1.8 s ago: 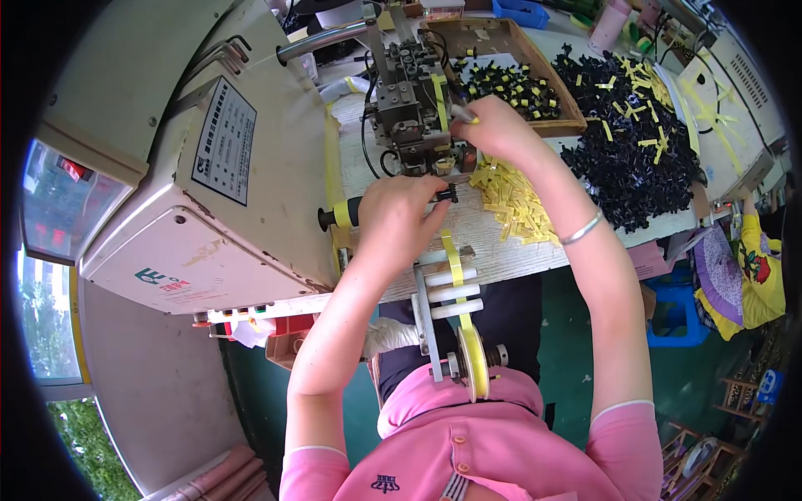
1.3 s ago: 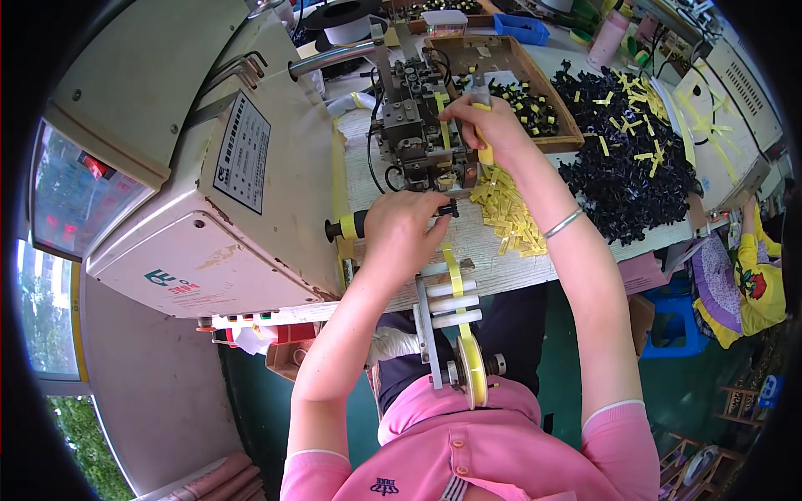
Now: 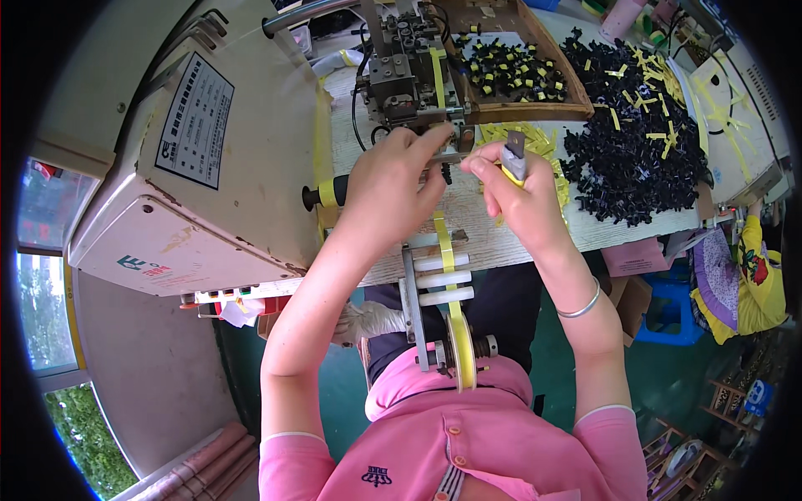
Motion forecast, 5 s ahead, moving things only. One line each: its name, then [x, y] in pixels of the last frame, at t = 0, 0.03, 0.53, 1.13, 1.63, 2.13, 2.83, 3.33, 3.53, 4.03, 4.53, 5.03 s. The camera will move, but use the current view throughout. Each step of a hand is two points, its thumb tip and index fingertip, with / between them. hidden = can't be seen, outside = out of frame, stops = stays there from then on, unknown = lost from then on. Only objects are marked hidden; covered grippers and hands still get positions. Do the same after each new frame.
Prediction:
yellow utility knife: [511, 170] [511, 169] [500, 170] [497, 187] [487, 160] [487, 172] [475, 157] [483, 212] [479, 208] [480, 207] [476, 207] [503, 199]
left hand: [435, 170]/[442, 135] [432, 168]/[441, 133] [423, 174]/[438, 154] [434, 184]/[429, 168] [431, 176]/[426, 169] [433, 179]/[427, 175] [434, 181]/[432, 173] [430, 171]/[425, 167] [432, 173]/[425, 168] [434, 175]/[425, 169] [437, 178]/[429, 173] [406, 234]/[395, 239]
right hand: [472, 164]/[466, 172] [469, 165]/[464, 172] [470, 169]/[473, 173] [460, 179]/[455, 187] [453, 156]/[453, 158] [463, 168]/[465, 168] [453, 158]/[460, 154] [469, 187]/[456, 208] [464, 178]/[452, 206] [458, 174]/[459, 207] [452, 168]/[453, 201] [488, 186]/[482, 198]

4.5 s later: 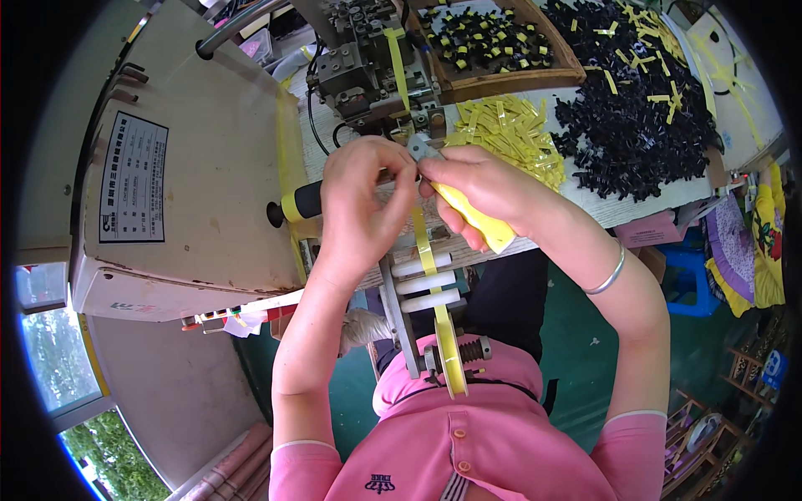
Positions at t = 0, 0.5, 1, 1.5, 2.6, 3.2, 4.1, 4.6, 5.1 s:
yellow utility knife: [456, 198] [487, 186] [492, 198] [468, 220] [437, 132] [440, 177] [447, 181] [481, 152] [468, 149]
long yellow tape strip: [422, 238] [422, 238] [423, 235] [429, 239] [414, 221] stops
left hand: [409, 170]/[396, 167] [384, 234]/[372, 241] [418, 216]/[419, 217] [396, 188]/[391, 174] [403, 200]/[402, 193] [403, 199]/[400, 193] [401, 184]/[394, 175] [405, 172]/[400, 168] [404, 172]/[399, 169]
right hand: [423, 158]/[431, 193] [467, 173]/[463, 186] [448, 205]/[446, 198] [448, 203]/[446, 195] [405, 159]/[409, 155] [432, 175]/[416, 160] [416, 177]/[419, 169] [440, 147]/[443, 155] [432, 152]/[437, 157]

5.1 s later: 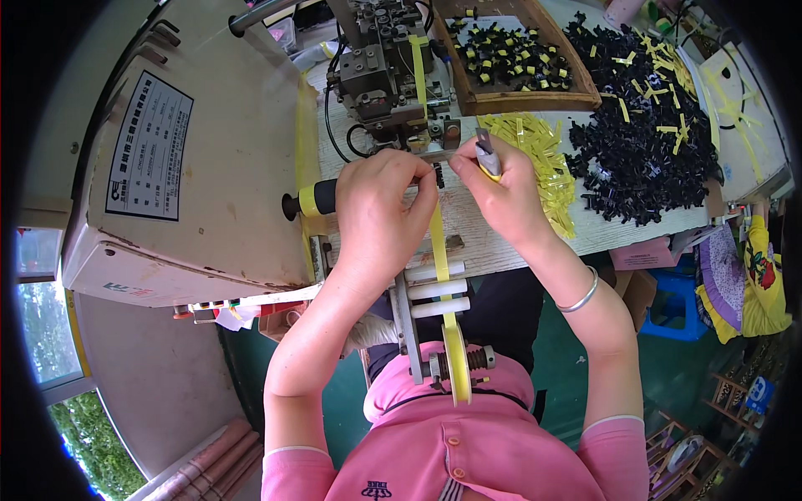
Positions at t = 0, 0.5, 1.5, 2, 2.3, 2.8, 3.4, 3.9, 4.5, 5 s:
yellow utility knife: [489, 163] [483, 168] [485, 173] [491, 180] [470, 230] [458, 243] [439, 242] [443, 233] [480, 231] [526, 108]
long yellow tape strip: [437, 229] [436, 229] [435, 229] [436, 238] [437, 238] [436, 241] [427, 202] [431, 212] [437, 225] [437, 225]
left hand: [424, 179]/[420, 176] [422, 178]/[420, 174] [419, 189]/[423, 178] [432, 184]/[431, 173] [424, 181]/[420, 178] [429, 182]/[421, 175] [421, 180]/[419, 168] [426, 178]/[424, 170] [413, 194]/[392, 210] [417, 239]/[395, 261]
right hand: [454, 162]/[458, 168] [453, 167]/[457, 172] [457, 171]/[463, 178] [474, 182]/[479, 169] [461, 206]/[451, 225] [445, 203]/[440, 226] [434, 196]/[427, 220] [433, 188]/[428, 211] [465, 201]/[455, 204] [507, 122]/[520, 121]

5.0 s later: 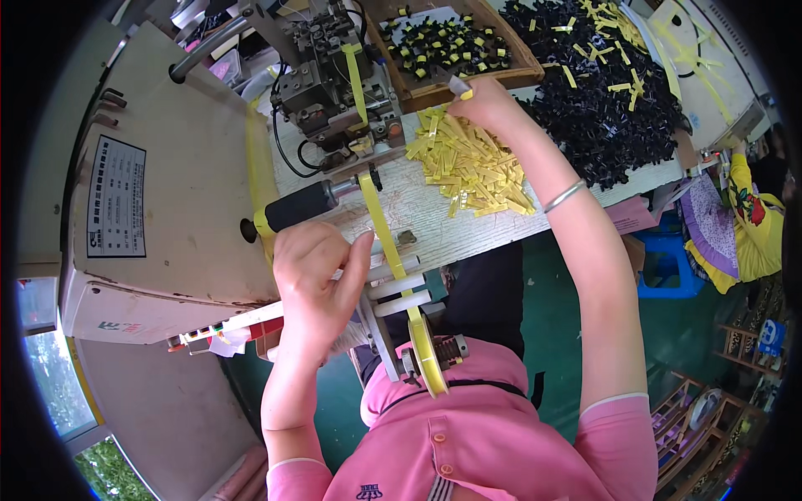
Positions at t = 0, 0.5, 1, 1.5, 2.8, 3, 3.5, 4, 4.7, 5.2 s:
yellow utility knife: [465, 91] [448, 112] [466, 100] [511, 105] [456, 202] [447, 200] [414, 190] [418, 198] [433, 191] [429, 202]
small yellow tape piece: hidden hidden hidden [477, 116] [403, 202] [404, 206] hidden hidden hidden hidden
left hand: [361, 239]/[342, 263] [417, 233]/[396, 247] [401, 232]/[380, 250] [413, 216]/[396, 216] [380, 178]/[380, 179] [331, 165]/[330, 161] [347, 194]/[358, 170] [351, 195]/[359, 171] [354, 170]/[352, 166] [358, 221]/[356, 207]
right hand: [447, 109]/[462, 105] [443, 130]/[462, 123] [458, 115]/[465, 104] [479, 120]/[483, 119] [413, 218]/[413, 216] [409, 214]/[409, 215] [383, 201]/[382, 205] [384, 206]/[380, 204] [396, 195]/[397, 197] [395, 205]/[391, 208]

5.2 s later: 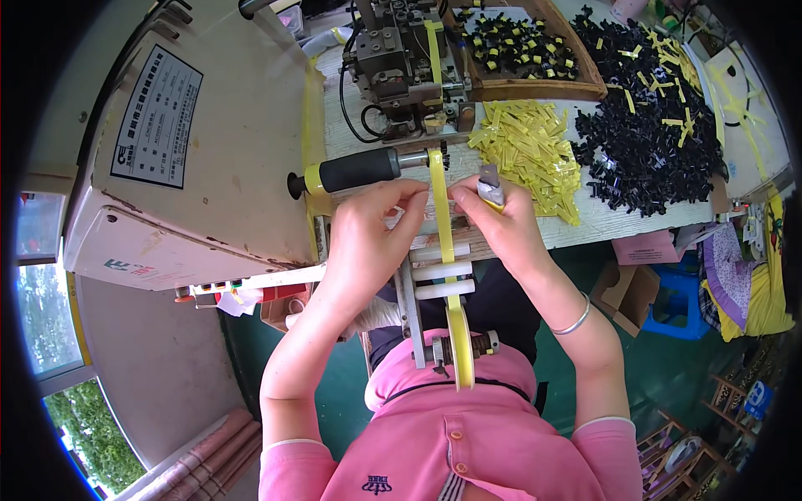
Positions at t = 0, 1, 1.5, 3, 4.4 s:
yellow utility knife: [491, 197] [481, 202] [482, 206] [513, 190] [486, 184]
left hand: [417, 201]/[418, 186] [419, 176]/[432, 148] [421, 176]/[433, 146] [430, 202]/[445, 213] [423, 187]/[432, 185]
right hand: [458, 192]/[451, 195] [443, 202]/[447, 212] [443, 204]/[449, 215] [471, 184]/[465, 185] [449, 191]/[448, 195]

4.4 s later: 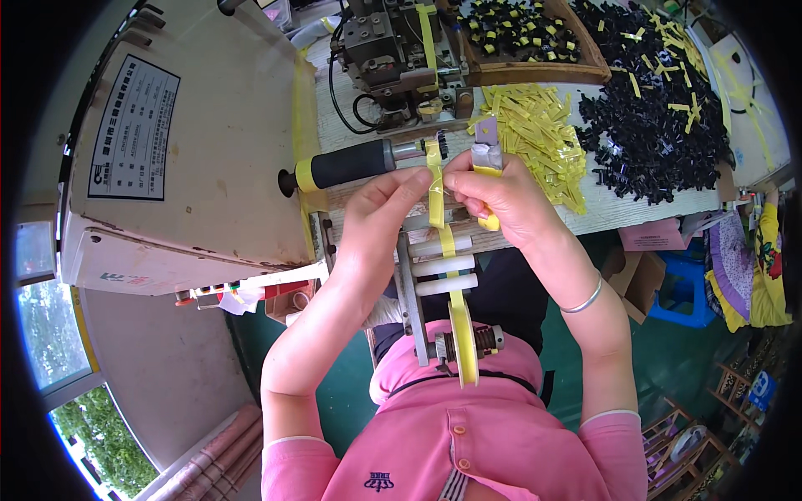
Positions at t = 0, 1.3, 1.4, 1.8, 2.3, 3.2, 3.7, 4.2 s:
yellow utility knife: [487, 172] [484, 175] [484, 174] [478, 167] [475, 168] [483, 164] [474, 159] [480, 158]

